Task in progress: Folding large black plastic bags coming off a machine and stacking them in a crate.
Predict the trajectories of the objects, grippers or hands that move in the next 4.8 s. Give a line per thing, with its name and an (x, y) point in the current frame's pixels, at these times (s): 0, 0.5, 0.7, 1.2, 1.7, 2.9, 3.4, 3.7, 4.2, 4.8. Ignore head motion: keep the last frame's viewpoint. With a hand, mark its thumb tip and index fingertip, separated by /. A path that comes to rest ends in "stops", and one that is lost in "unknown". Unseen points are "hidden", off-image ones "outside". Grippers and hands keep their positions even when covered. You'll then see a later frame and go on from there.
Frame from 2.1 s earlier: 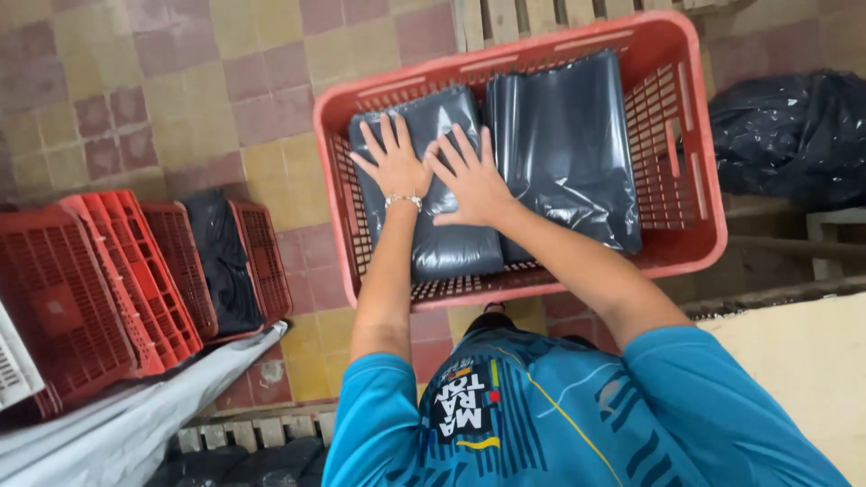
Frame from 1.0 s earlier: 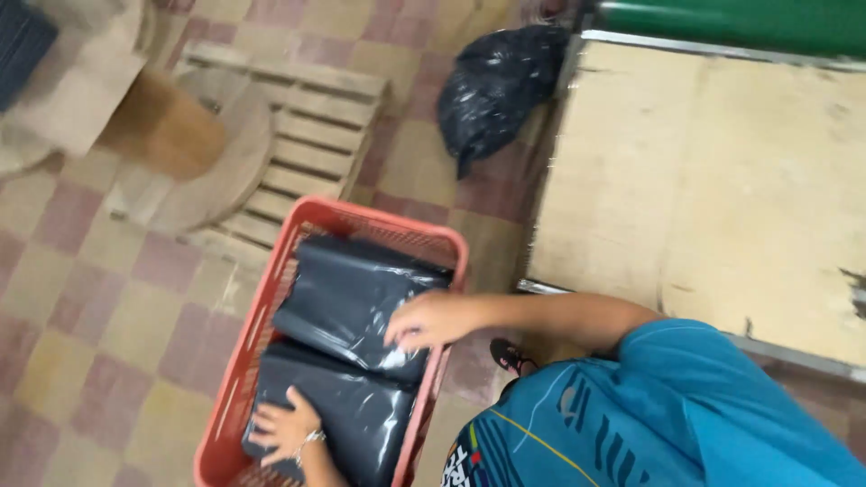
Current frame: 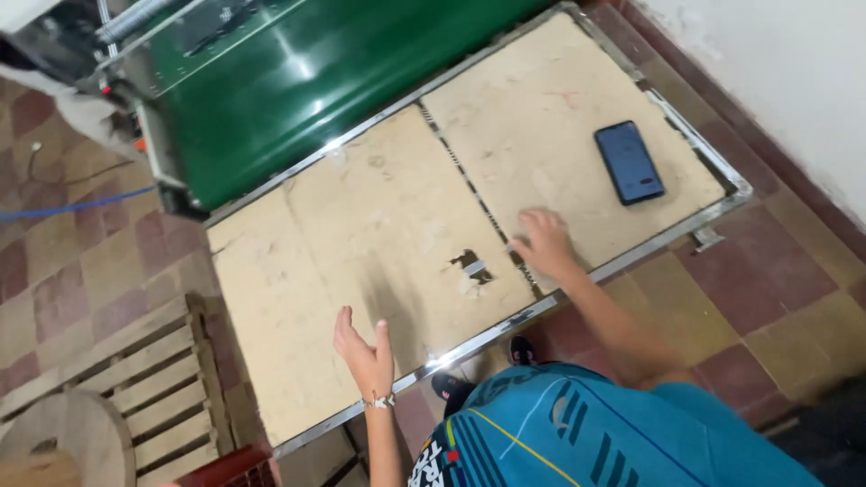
large black plastic bag: hidden hidden hidden hidden hidden hidden hidden hidden outside (304, 66)
left hand: (379, 323)/(346, 308) (402, 295)/(374, 278) (368, 305)/(340, 294) (338, 298)/(329, 292) (334, 303)/(329, 297) (333, 303)/(329, 297) (333, 301)/(329, 297) (334, 260)/(333, 260) (343, 163)/(346, 172) (299, 141)/(320, 137)
right hand: (509, 240)/(515, 215) (469, 240)/(483, 205) (466, 240)/(479, 204) (459, 243)/(474, 208) (460, 244)/(475, 208) (461, 244)/(476, 207) (460, 243)/(475, 207) (460, 244)/(475, 207) (461, 243)/(477, 204) (464, 199)/(478, 176)

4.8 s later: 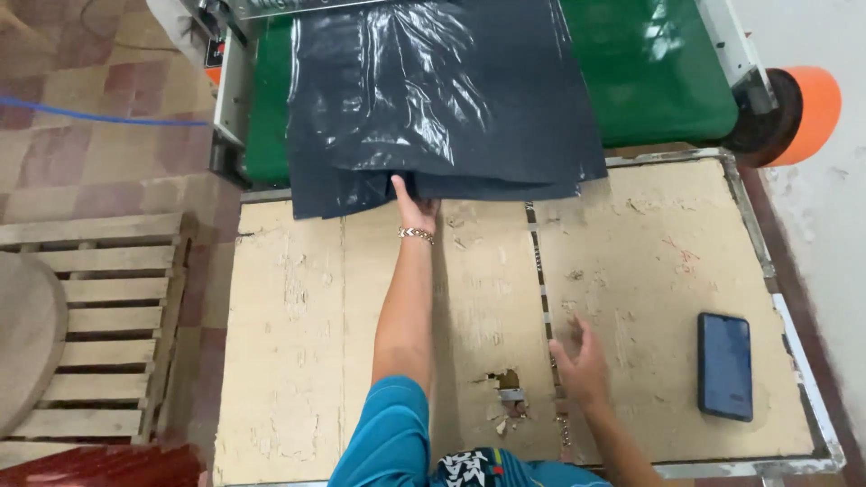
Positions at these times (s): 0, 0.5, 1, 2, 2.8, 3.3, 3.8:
large black plastic bag: (440, 101) (434, 214) (422, 246) outside (449, 274) (451, 315) (456, 359)
left hand: (395, 176)/(414, 174) (373, 296)/(367, 292) (367, 377)/(359, 376) unknown
right hand: (553, 342)/(575, 317) (587, 300)/(620, 272) (527, 258)/(511, 258) outside (584, 254)/(600, 257) (641, 391)/(667, 361) (654, 440)/(671, 415)

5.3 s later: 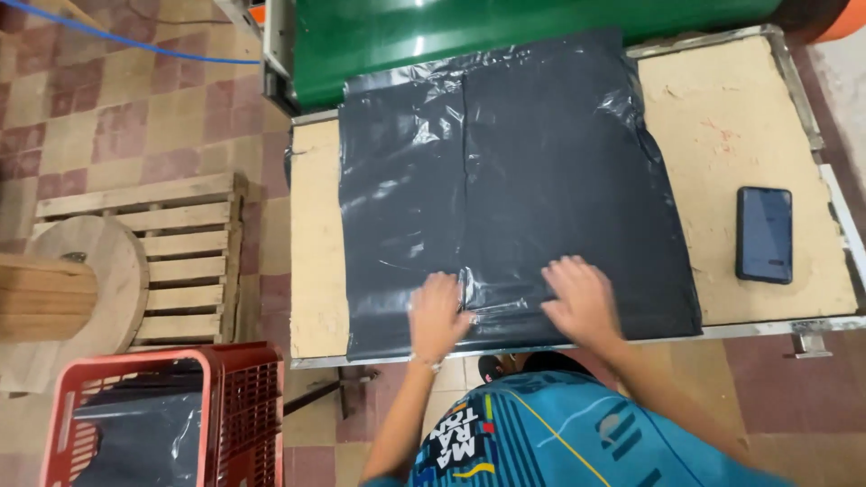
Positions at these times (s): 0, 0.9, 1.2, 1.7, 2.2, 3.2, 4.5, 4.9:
large black plastic bag: (507, 203) (498, 190) (493, 185) (492, 177) (488, 195) (509, 237) (500, 237) (502, 236)
left hand: (464, 308)/(451, 283) (417, 165)/(395, 143) (469, 155)/(458, 132) (482, 141)/(480, 137) (306, 179)/(305, 164) (389, 172)/(379, 151) (473, 282)/(458, 248) (473, 232)/(454, 204)
right hand: (546, 301)/(554, 271) (576, 110)/(607, 85) (585, 72)/(631, 50) (596, 61)/(601, 48) (623, 144)/(621, 151) (580, 140)/(586, 111) (494, 277)/(493, 240) (505, 224)/(512, 192)

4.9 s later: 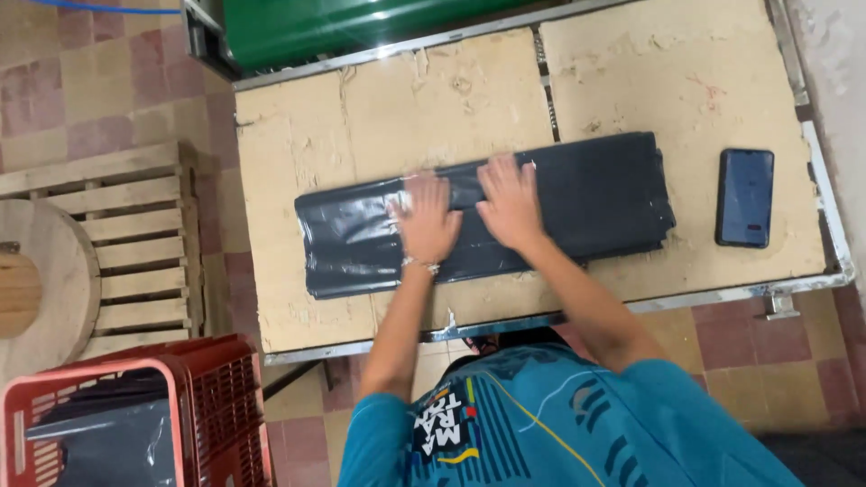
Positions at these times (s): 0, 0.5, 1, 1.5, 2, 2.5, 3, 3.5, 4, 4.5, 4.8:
large black plastic bag: (483, 216) (487, 218) (504, 262) (556, 219) (549, 222) (528, 256) (111, 477) (119, 459) (124, 447) (138, 445) (138, 445)
left hand: (452, 214)/(430, 183) (397, 292)/(371, 253) (470, 317)/(464, 312) (475, 239)/(465, 249) (540, 183)/(519, 162) (486, 349)/(461, 318) outside outside (60, 434)/(29, 467) (77, 424)/(40, 460) outside
right hand: (486, 202)/(492, 167) (543, 210)/(568, 174) (461, 344)/(465, 325) (573, 277)/(556, 281) (629, 241)/(640, 231) (582, 211)/(573, 177) (202, 438)/(169, 413) (111, 447)/(78, 435) (163, 486)/(119, 439) outside/(97, 482) (209, 394)/(194, 372)

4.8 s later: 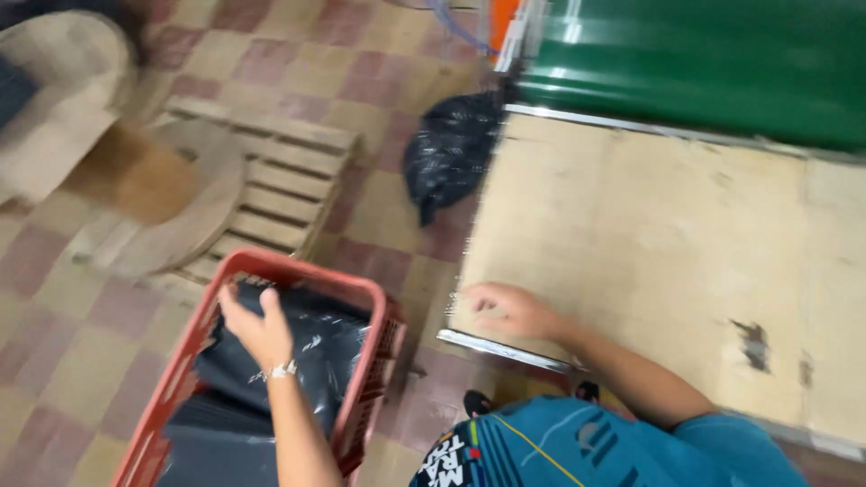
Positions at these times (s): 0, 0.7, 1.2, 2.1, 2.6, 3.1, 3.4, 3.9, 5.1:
large black plastic bag: hidden hidden hidden hidden hidden hidden hidden outside (748, 175)
left hand: (270, 290)/(225, 285) (680, 267)/(661, 234) (677, 267)/(668, 242) (681, 241)/(672, 239) (678, 238)/(671, 236) (677, 233)/(665, 235) (679, 187)/(664, 194) (724, 132)/(715, 150) (755, 285)/(726, 270)
right hand: (477, 324)/(465, 300) (824, 307)/(854, 291) (811, 312)/(846, 293) (821, 315)/(858, 298) (813, 316)/(848, 297) (812, 313)/(839, 298) (790, 284)/(811, 272) (787, 278)/(797, 268) (864, 294)/(863, 284)

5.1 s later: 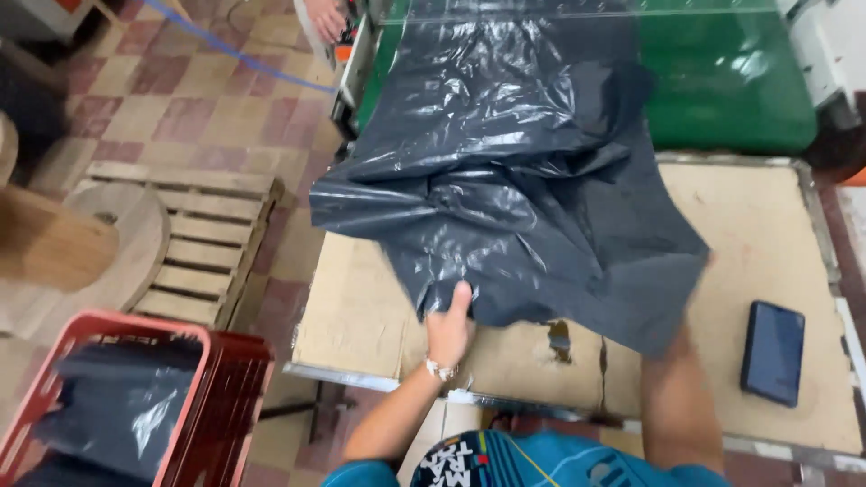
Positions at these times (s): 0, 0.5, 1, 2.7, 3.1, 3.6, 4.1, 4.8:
large black plastic bag: (507, 183) (488, 271) (491, 267) (510, 410) (500, 240) (502, 235) (525, 254) (512, 263)
left hand: (464, 283)/(457, 271) (436, 433)/(442, 407) (458, 395)/(458, 392) (220, 382)/(241, 377) (363, 162)/(362, 158) (503, 206)/(496, 181) (374, 166)/(420, 177) (466, 207)/(454, 179)
right hand: (634, 271)/(642, 262) (637, 363)/(657, 336) (591, 343)/(622, 328) outside/(846, 392) (678, 149)/(659, 136) (603, 149)/(638, 143) (635, 180)/(639, 179) (533, 205)/(541, 178)

